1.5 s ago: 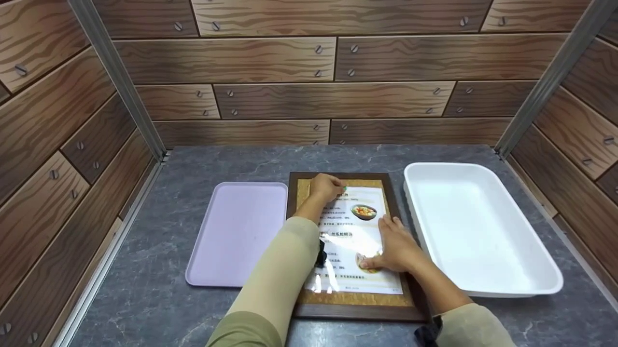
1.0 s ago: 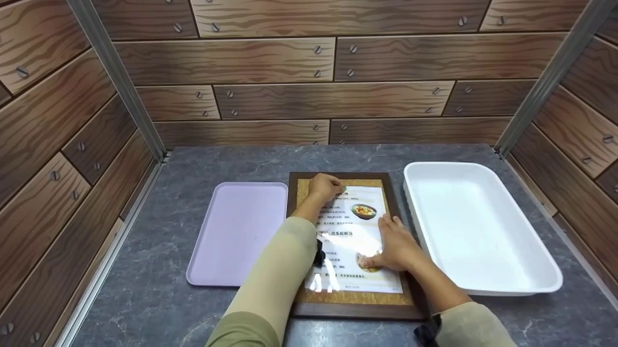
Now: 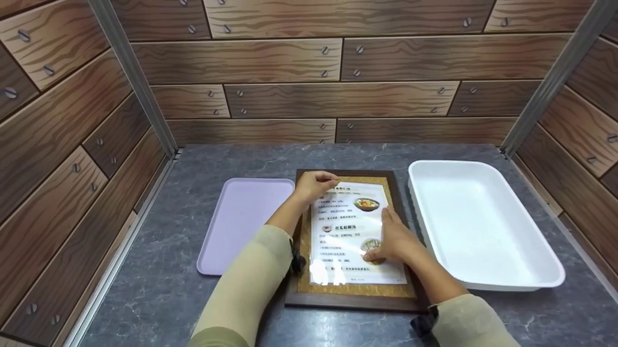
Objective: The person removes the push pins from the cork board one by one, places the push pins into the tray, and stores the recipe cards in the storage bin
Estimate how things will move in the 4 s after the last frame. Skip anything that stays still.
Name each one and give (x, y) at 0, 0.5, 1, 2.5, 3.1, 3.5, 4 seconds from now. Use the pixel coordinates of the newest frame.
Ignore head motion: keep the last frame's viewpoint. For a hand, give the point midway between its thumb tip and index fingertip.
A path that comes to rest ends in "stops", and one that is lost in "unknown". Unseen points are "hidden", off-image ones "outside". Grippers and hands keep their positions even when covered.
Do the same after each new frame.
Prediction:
green push pin: hidden hidden hidden (269, 207) (262, 212) (257, 215) (258, 222)
laminated recipe card: (354, 231) (354, 229) (355, 227) (437, 200) (467, 211) (477, 218) (483, 224)
left hand: (347, 186) (332, 191) (316, 199) (280, 212) (272, 213) (269, 219) (268, 225)
right hand: (382, 235) (382, 232) (386, 223) (462, 193) (499, 205) (509, 211) (512, 217)

